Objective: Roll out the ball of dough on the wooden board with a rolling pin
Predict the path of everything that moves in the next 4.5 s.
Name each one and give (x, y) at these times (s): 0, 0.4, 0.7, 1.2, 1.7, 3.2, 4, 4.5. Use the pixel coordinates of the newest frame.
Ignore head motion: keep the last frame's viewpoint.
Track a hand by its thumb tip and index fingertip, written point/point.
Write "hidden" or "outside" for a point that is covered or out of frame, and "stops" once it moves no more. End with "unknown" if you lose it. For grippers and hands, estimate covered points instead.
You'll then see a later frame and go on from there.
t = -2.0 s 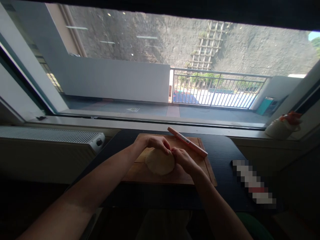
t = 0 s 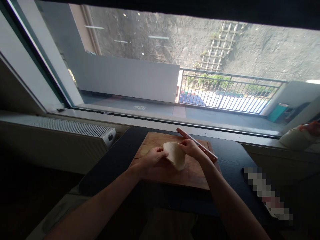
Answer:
flat round of pale dough: (175, 155) (175, 160) (175, 160) (173, 161) stops
wooden rolling pin with red and white label: (197, 143) (195, 141) (197, 141) (171, 164) (168, 157) (167, 155) (166, 154) (165, 153)
left hand: (171, 153)/(170, 154) (172, 160)/(173, 154) (174, 156)/(175, 146) (161, 172)/(164, 159) (162, 167)/(164, 156) (155, 164)/(156, 155) (157, 160)/(157, 149) (155, 159)/(154, 149)
right hand: (178, 146)/(179, 147) (194, 143)/(193, 144) (204, 150)/(201, 146) (187, 161)/(184, 155) (170, 138)/(170, 134) (177, 155)/(175, 147) (181, 162)/(180, 151) (172, 150)/(171, 145)

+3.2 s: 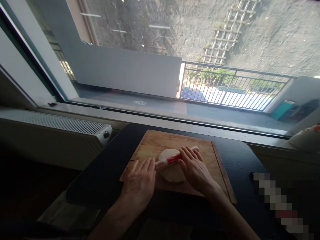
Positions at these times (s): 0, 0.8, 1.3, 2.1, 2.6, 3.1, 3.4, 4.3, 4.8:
wooden rolling pin with red and white label: (167, 161) (166, 159) (165, 157) (166, 160) (168, 164) (169, 167) (162, 165) (166, 162) (164, 161)
left hand: (153, 171)/(155, 160) (155, 166)/(156, 153) (154, 165)/(153, 153) (152, 165)/(154, 155) (160, 186)/(162, 171) (162, 178)/(164, 163) (156, 175)/(158, 162) (157, 161)/(161, 153) (152, 169)/(154, 157)
right hand: (179, 160)/(177, 151) (184, 169)/(182, 155) (173, 154)/(172, 148) (184, 163)/(181, 153) (163, 142)/(164, 145) (174, 149)/(173, 144) (168, 145)/(167, 147) (186, 175)/(187, 159) (181, 150)/(179, 148)

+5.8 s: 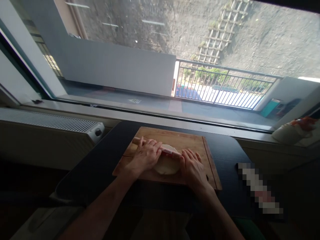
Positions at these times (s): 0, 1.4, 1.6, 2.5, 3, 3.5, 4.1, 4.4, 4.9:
flat round of pale dough: (166, 160) (166, 160) (166, 160) (166, 160) (166, 160) (169, 155) (174, 147) (167, 156) (165, 158)
wooden rolling pin with red and white label: (164, 149) (163, 152) (161, 155) (165, 152) (175, 144) (192, 145) (191, 143) (189, 140) (158, 150)
left hand: (161, 150)/(163, 144) (166, 154)/(166, 146) (163, 158)/(163, 149) (162, 153)/(164, 144) (165, 142)/(166, 140) unknown
right hand: (182, 157)/(179, 152) (180, 154)/(180, 148) (175, 137)/(174, 139) (181, 163)/(178, 153) (187, 153)/(188, 151) (196, 152)/(197, 150) (196, 152)/(196, 150) (195, 152)/(195, 150) (170, 136)/(168, 136)

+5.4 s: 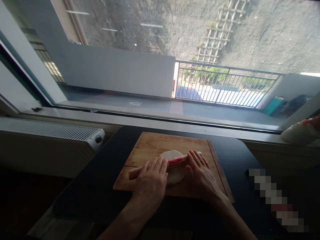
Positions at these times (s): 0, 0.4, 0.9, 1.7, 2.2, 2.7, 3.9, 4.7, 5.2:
wooden rolling pin with red and white label: (167, 165) (157, 160) (159, 165) (155, 161) (159, 163) (159, 160) (158, 163) (170, 158) (165, 160)
left hand: (164, 174)/(166, 160) (154, 172)/(153, 160) (156, 172)/(155, 160) (152, 175)/(156, 161) (155, 172)/(160, 158) (149, 168)/(152, 154) (152, 178)/(157, 163) (161, 159)/(161, 150) (163, 168)/(162, 156)
right hand: (188, 162)/(186, 151) (159, 139)/(159, 140) (168, 148)/(167, 143) (156, 142)/(156, 142) (178, 163)/(176, 152) (174, 162)/(174, 152) (164, 139)/(163, 141) (188, 163)/(186, 153) (173, 147)/(171, 148)

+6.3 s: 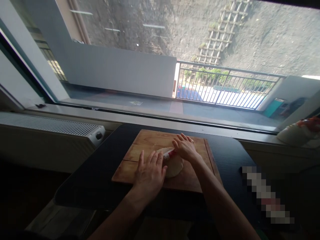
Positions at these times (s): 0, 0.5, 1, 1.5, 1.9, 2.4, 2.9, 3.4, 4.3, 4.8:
flat round of pale dough: (170, 163) (170, 163) (170, 163) (170, 163) (170, 163) (170, 163) (169, 162) (179, 151) (168, 164) (168, 164)
wooden rolling pin with red and white label: (167, 156) (172, 156) (171, 155) (169, 154) (170, 154) (170, 157) (195, 149) (195, 147) (159, 145) (160, 147)
left hand: (165, 164)/(163, 151) (165, 154)/(164, 145) (165, 154)/(165, 146) (166, 163)/(166, 152) (169, 158)/(170, 148) (152, 139)/(154, 134) (174, 146)/(168, 146) (180, 144)/(175, 145) (151, 149)/(153, 143) (156, 150)/(157, 144)
right hand: (173, 142)/(173, 140) (183, 170)/(184, 156) (179, 154)/(178, 148) (176, 138)/(175, 140) (183, 156)/(184, 149) (183, 166)/(178, 154) (203, 158)/(200, 151) (204, 158)/(200, 150) (171, 138)/(169, 140) (175, 141)/(173, 145)

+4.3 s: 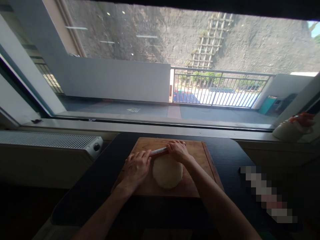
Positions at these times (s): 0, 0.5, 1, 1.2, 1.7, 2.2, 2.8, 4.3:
wooden rolling pin with red and white label: (158, 153) (159, 155) (159, 156) (161, 157) (159, 157) (162, 161) (160, 164) (160, 166)
left hand: (150, 158)/(152, 151) (155, 158)/(155, 152) (158, 157)/(158, 152) (160, 159)/(161, 152) (157, 164)/(158, 153) (158, 167)/(159, 156) (155, 170)/(156, 157) (155, 179)/(154, 167)

